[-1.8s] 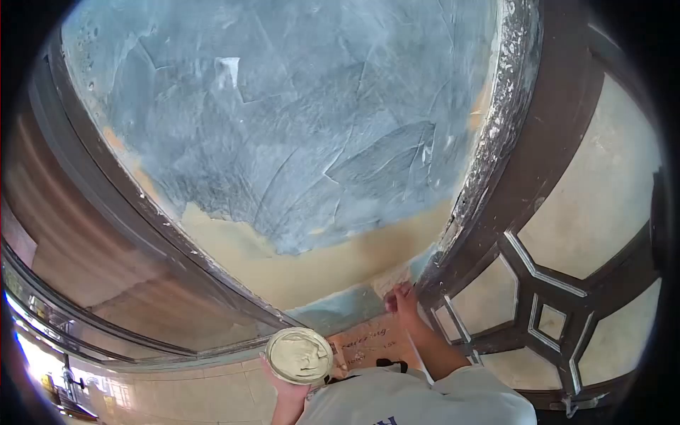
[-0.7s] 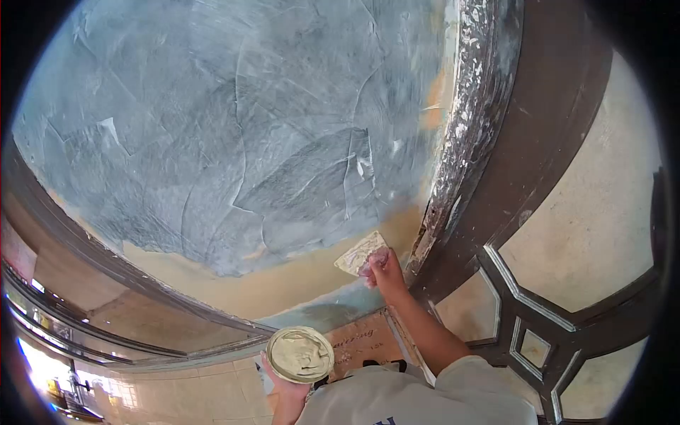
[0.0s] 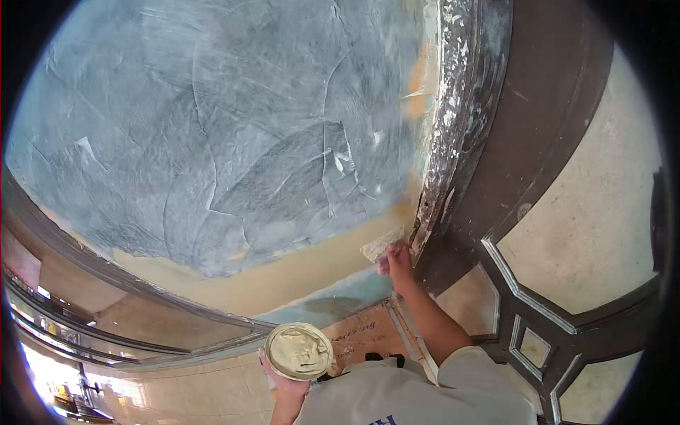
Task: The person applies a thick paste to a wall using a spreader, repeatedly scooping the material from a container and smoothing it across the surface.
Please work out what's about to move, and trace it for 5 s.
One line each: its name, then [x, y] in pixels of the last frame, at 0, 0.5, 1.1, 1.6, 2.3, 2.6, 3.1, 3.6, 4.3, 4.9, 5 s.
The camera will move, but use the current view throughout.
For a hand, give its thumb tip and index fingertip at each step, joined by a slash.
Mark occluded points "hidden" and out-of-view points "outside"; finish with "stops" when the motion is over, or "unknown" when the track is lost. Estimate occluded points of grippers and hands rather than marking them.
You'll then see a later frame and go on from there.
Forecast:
round tin of beige paste: [299, 352] [298, 353] [300, 349] [297, 351] [297, 350] [298, 351] [294, 351] [283, 345] [235, 360] [203, 370] [200, 373]
paste-covered reddish spreader: [384, 248] [367, 264] [385, 267] [374, 280] [378, 259] [382, 287] [376, 277] [341, 294] [271, 318] [211, 325] [204, 325]
left hand: [261, 351]/[285, 332] [261, 352]/[285, 332] [260, 347]/[286, 327] [260, 349]/[284, 330] [258, 348]/[284, 329] [259, 350]/[285, 330] [256, 350]/[281, 331] [243, 345]/[267, 322] [198, 367]/[217, 336] [171, 385]/[184, 348] [166, 384]/[181, 348]
right hand: [387, 245]/[391, 245] [377, 262]/[381, 263] [390, 263]/[395, 267] [378, 279]/[379, 284] [387, 254]/[390, 263] [389, 286]/[391, 291] [379, 275]/[382, 278] [360, 301]/[359, 292] [297, 327]/[284, 318] [234, 348]/[226, 349] [226, 349]/[220, 350]

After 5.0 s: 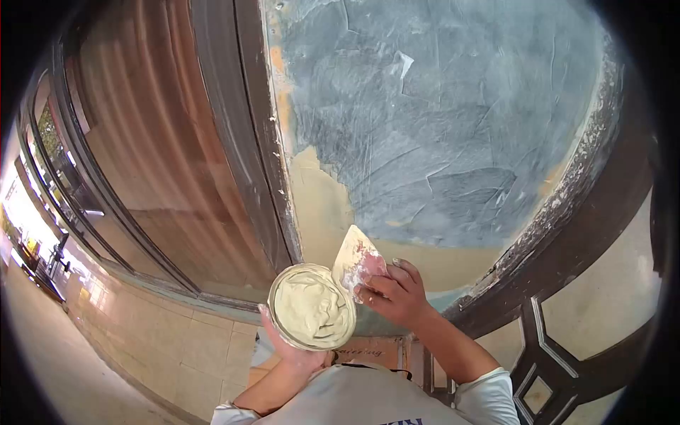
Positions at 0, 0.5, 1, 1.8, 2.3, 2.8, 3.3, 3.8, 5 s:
round tin of beige paste: [311, 307] [308, 315] [287, 311] [261, 304] [254, 304] [250, 302] [248, 304] hidden [246, 310]
paste-covered reddish spreader: [358, 262] [322, 277] [363, 250] [357, 192] [329, 213] [321, 159] [321, 124] [308, 154] [294, 235]
left hand: [258, 305]/[298, 276] [264, 291]/[312, 282] [250, 287]/[293, 283] [228, 283]/[266, 280] [225, 281]/[263, 282] [220, 281]/[256, 279] [219, 282]/[256, 279] unknown
right hand: [365, 292]/[363, 290] [347, 283]/[336, 277] [379, 252]/[388, 248] [368, 203]/[373, 197] [342, 220]/[345, 215] [333, 157]/[344, 156] [332, 122]/[346, 122] [319, 145]/[334, 139] [314, 244]/[308, 235]

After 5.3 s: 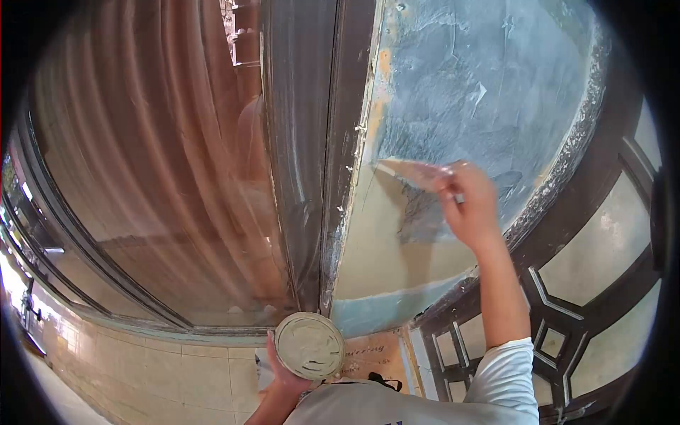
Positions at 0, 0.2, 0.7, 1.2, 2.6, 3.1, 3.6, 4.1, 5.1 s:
round tin of beige paste: [309, 345] [312, 345] [318, 345] [307, 347] [354, 339] [372, 333] [401, 320] [427, 315] [441, 306]
paste-covered reddish spreader: [412, 174] [372, 256] [416, 227] [357, 303] [428, 288] [442, 263] [453, 287] [449, 288] [480, 249]
right hand: [438, 188]/[438, 180] [394, 261]/[390, 257] [437, 232]/[436, 226] [371, 309]/[366, 300] [435, 291]/[440, 291] [442, 263]/[447, 261] [458, 286]/[460, 290] [453, 286]/[453, 291] [488, 249]/[484, 253]

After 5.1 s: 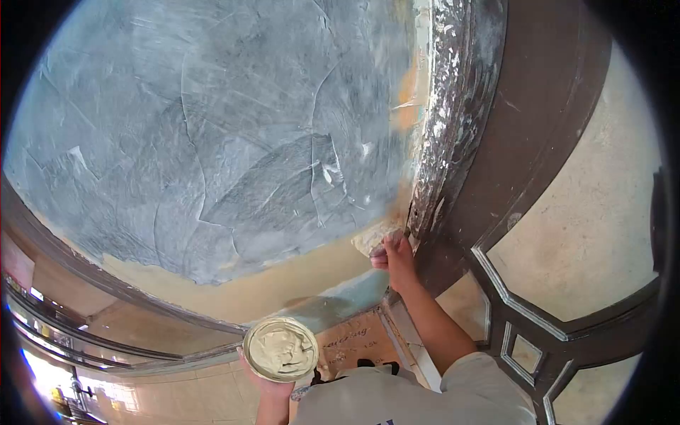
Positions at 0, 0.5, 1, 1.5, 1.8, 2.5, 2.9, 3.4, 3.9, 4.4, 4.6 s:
round tin of beige paste: [280, 350] [280, 351] [273, 348] [242, 348] [220, 357] [204, 363] [195, 367] [193, 373] [196, 374] [202, 372] [205, 371]
paste-covered reddish spreader: [377, 239] [377, 267] [359, 302] [302, 302] [263, 319] [211, 336] [179, 344] [169, 355] [216, 314] [216, 281] [205, 289]
left hand: [239, 348]/[264, 324] [239, 350]/[265, 326] [230, 349]/[254, 324] [197, 351]/[220, 320] [179, 361]/[201, 329] [165, 361]/[190, 335] [160, 361]/[183, 337] [160, 368]/[181, 342] [168, 368]/[187, 350] [173, 367]/[195, 349] [177, 367]/[197, 349]
right hand: [388, 237]/[387, 242] [387, 263]/[387, 268] [369, 306]/[371, 304] [321, 319]/[319, 309] [284, 343]/[277, 336] [233, 356]/[223, 348] [203, 367]/[188, 359] [187, 373]/[174, 366] [224, 319]/[228, 312] [227, 282]/[234, 275] [215, 293]/[220, 287]

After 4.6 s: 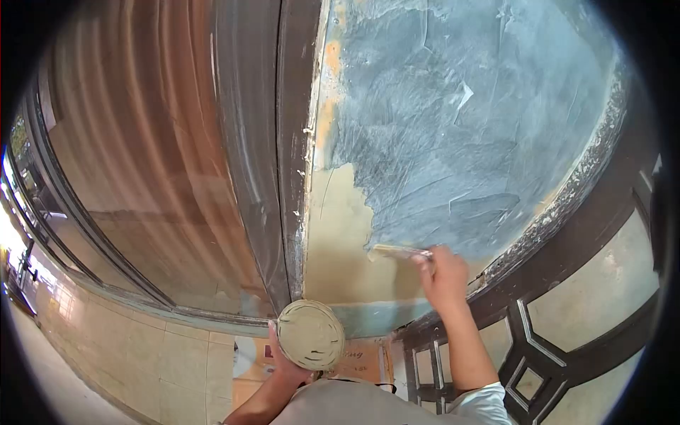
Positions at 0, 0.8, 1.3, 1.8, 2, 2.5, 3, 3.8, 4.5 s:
round tin of beige paste: [310, 336] [304, 336] [299, 334] [295, 332] [294, 332] [286, 334] [275, 337] [268, 341] [270, 343]
paste-covered reddish spreader: [403, 253] [392, 241] [409, 224] [412, 221] [373, 266] [364, 262] [415, 200] [389, 229] [421, 112]
left hand: [268, 322]/[308, 310] [264, 324]/[299, 311] [258, 323]/[294, 309] [253, 319]/[293, 306] [252, 319]/[291, 307] [245, 321]/[285, 309] [236, 322]/[273, 312] [231, 326]/[267, 316] [230, 328]/[268, 319]
right hand: [420, 259]/[427, 256] [406, 243]/[416, 241] [419, 234]/[429, 230] [422, 241]/[423, 232] [398, 266]/[398, 260] [383, 268]/[383, 263] [432, 229]/[440, 217] [408, 230]/[421, 234] [444, 107]/[463, 117]

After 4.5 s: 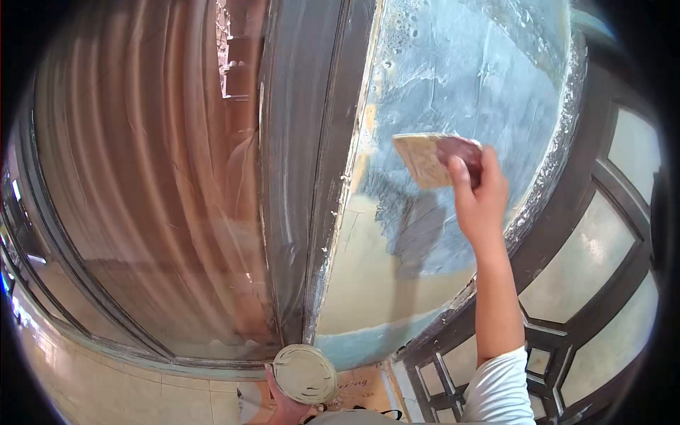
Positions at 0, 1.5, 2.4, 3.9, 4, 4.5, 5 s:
round tin of beige paste: [305, 374] [298, 385] [290, 387] [304, 375] [302, 375] [305, 371] [295, 374]
paste-covered reddish spreader: [437, 160] [346, 322] [350, 315] [354, 297] [347, 327] [355, 261] [348, 328]
left hand: [263, 367]/[298, 352] [258, 378]/[290, 363] [251, 383]/[281, 367] [271, 366]/[296, 354] [271, 371]/[295, 359] [280, 363]/[299, 351] [260, 365]/[291, 354]
right hand: [454, 157]/[463, 161] [357, 330]/[355, 319] [357, 326]/[355, 316] [356, 300]/[354, 300] [350, 328]/[349, 330] [361, 274]/[362, 273] [353, 336]/[352, 336]

